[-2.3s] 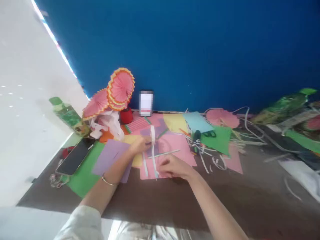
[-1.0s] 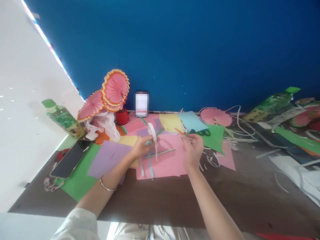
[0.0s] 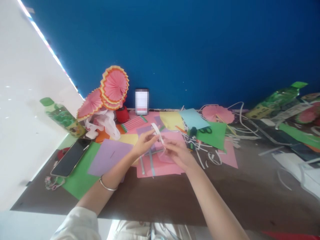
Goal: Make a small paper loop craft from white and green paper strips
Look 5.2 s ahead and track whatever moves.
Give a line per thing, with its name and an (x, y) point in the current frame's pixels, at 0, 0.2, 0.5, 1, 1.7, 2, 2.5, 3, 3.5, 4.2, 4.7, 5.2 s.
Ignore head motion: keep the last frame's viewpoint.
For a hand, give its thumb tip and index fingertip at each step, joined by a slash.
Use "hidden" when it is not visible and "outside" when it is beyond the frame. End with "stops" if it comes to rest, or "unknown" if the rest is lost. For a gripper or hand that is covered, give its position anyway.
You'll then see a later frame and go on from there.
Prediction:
white tape roll: (156, 131) (156, 129) (155, 129) (125, 134) (128, 137) stops
pale blue paper strip: (151, 163) (151, 163) (151, 163) (151, 163) (151, 164) (155, 154) (152, 150) (160, 151) (156, 150) (158, 149) (158, 149) (156, 147)
left hand: (159, 136)/(162, 129) (160, 136)/(162, 130) (156, 132)/(159, 130) (129, 137)/(129, 136) (151, 147)/(151, 149) (155, 141)/(150, 141) (152, 142)/(150, 132) (159, 143)/(158, 136) (157, 143)/(156, 135) (158, 144)/(156, 136) (156, 141)/(155, 137) (153, 138)/(153, 135)
right hand: (164, 145)/(164, 144) (164, 145)/(167, 144) (165, 147)/(168, 146) (170, 140)/(173, 140) (171, 140)/(172, 140) (170, 140)/(171, 141) (168, 141)/(171, 143) (164, 141)/(166, 144) (159, 143)/(158, 145) (158, 142)/(157, 144) (157, 142)/(156, 145) (155, 146)/(155, 142)

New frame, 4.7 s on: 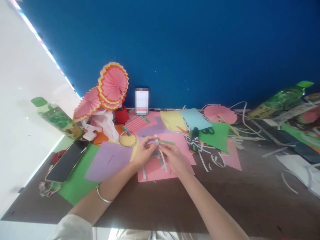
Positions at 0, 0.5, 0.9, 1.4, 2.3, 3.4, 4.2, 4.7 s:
pale blue paper strip: (161, 155) (159, 153) (160, 154) (159, 154) (159, 151) (154, 145) (153, 145) (155, 137)
left hand: (157, 143)/(157, 139) (155, 141)/(154, 137) (155, 141)/(154, 137) (154, 141)/(153, 137) (159, 144)/(160, 138) (158, 144)/(156, 136) (155, 142)/(153, 134) (146, 136)/(145, 133)
right hand: (159, 145)/(157, 147) (157, 149)/(157, 144) (159, 149)/(161, 144) (158, 150)/(161, 149) (159, 148)/(161, 144) (157, 149)/(162, 149) (156, 151)/(157, 156) (159, 148)/(161, 152)

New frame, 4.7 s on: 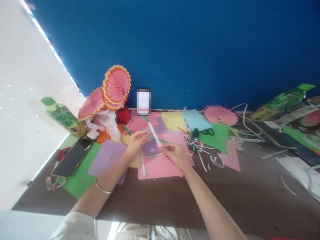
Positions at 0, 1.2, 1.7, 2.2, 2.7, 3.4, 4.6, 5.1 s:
white tape roll: (127, 138) (149, 139) (161, 148) (162, 148) (157, 146) (158, 146) (147, 138) (136, 137)
pale blue paper strip: (155, 135) (149, 142) stops
left hand: (147, 135)/(146, 133) (150, 149)/(150, 147) (157, 157)/(159, 153) (157, 157)/(160, 153) (156, 155)/(157, 154) (155, 157)/(159, 155) (147, 150)/(153, 148) (130, 131)/(137, 130)
right hand: (159, 147)/(161, 151) (158, 148)/(156, 137) (169, 143)/(164, 139) (171, 143)/(166, 138) (166, 144)/(165, 137) (169, 145)/(165, 138) (168, 147)/(163, 145) (164, 151)/(162, 150)

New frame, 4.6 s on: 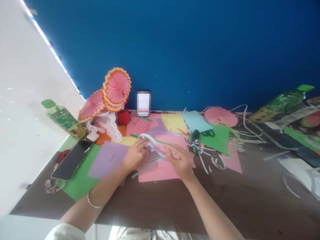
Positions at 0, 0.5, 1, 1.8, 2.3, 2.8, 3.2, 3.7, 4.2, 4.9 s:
white tape roll: (147, 140) (136, 139) (133, 138) (130, 134) (112, 121) (123, 132) (120, 131) (130, 140) (145, 145) (141, 146)
green paper strip: (158, 141) (158, 141) (158, 141) (158, 141) (158, 141) (158, 141) (158, 141) (157, 142) (160, 142) (152, 146)
left hand: (147, 152)/(154, 149) (130, 133)/(137, 131) (134, 136)/(137, 133) (132, 133)/(135, 131) (113, 124)/(116, 120) (125, 131)/(128, 129) (127, 135)/(130, 135) (140, 144)/(136, 137) (158, 153)/(149, 140) (151, 150)/(145, 140)
right hand: (168, 149)/(164, 146) (164, 153)/(162, 152) (162, 150)/(160, 150) (161, 150)/(158, 151) (162, 149)/(161, 150) (162, 146)/(162, 146) (166, 143)/(165, 140) (169, 145)/(172, 132) (162, 143)/(165, 138) (161, 143)/(157, 146)

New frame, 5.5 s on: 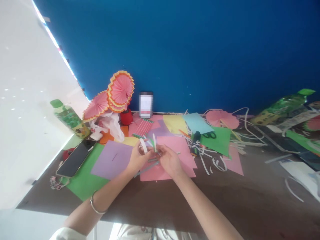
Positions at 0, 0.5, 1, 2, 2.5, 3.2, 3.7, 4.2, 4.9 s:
white tape roll: (143, 146) (143, 146) (144, 147) (147, 150) (149, 150) (148, 149) (146, 148) (146, 148) (141, 142)
green paper strip: (154, 144) (154, 143) (155, 144) (157, 151) (163, 151) (161, 148) (160, 147) (158, 143) (158, 143)
left hand: (154, 150)/(148, 140) (155, 151)/(148, 141) (157, 153)/(150, 143) (160, 158)/(154, 147) (160, 161)/(157, 151) (159, 156)/(154, 150) (148, 145)/(148, 140) (146, 143)/(148, 139) (146, 143)/(146, 138)
right hand: (163, 144)/(159, 146) (162, 146)/(159, 147) (159, 148)/(158, 149) (158, 149)/(158, 150) (163, 145)/(167, 152) (159, 147)/(161, 150) (163, 146)/(167, 138) (153, 160)/(149, 160) (157, 160)/(152, 161)

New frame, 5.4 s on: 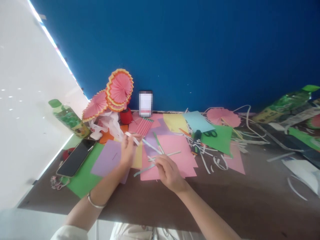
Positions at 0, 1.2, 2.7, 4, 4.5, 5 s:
white tape roll: (132, 139) (144, 150) stops
green paper strip: (158, 143) (158, 148) (158, 155) (157, 156) (157, 158) (156, 164)
left hand: (134, 137)/(135, 135) (158, 156)/(150, 146) (157, 158)/(154, 146) stops
right hand: (159, 165)/(153, 164) (167, 141)/(163, 149) (168, 150)/(166, 147) (158, 151)/(158, 155) stops

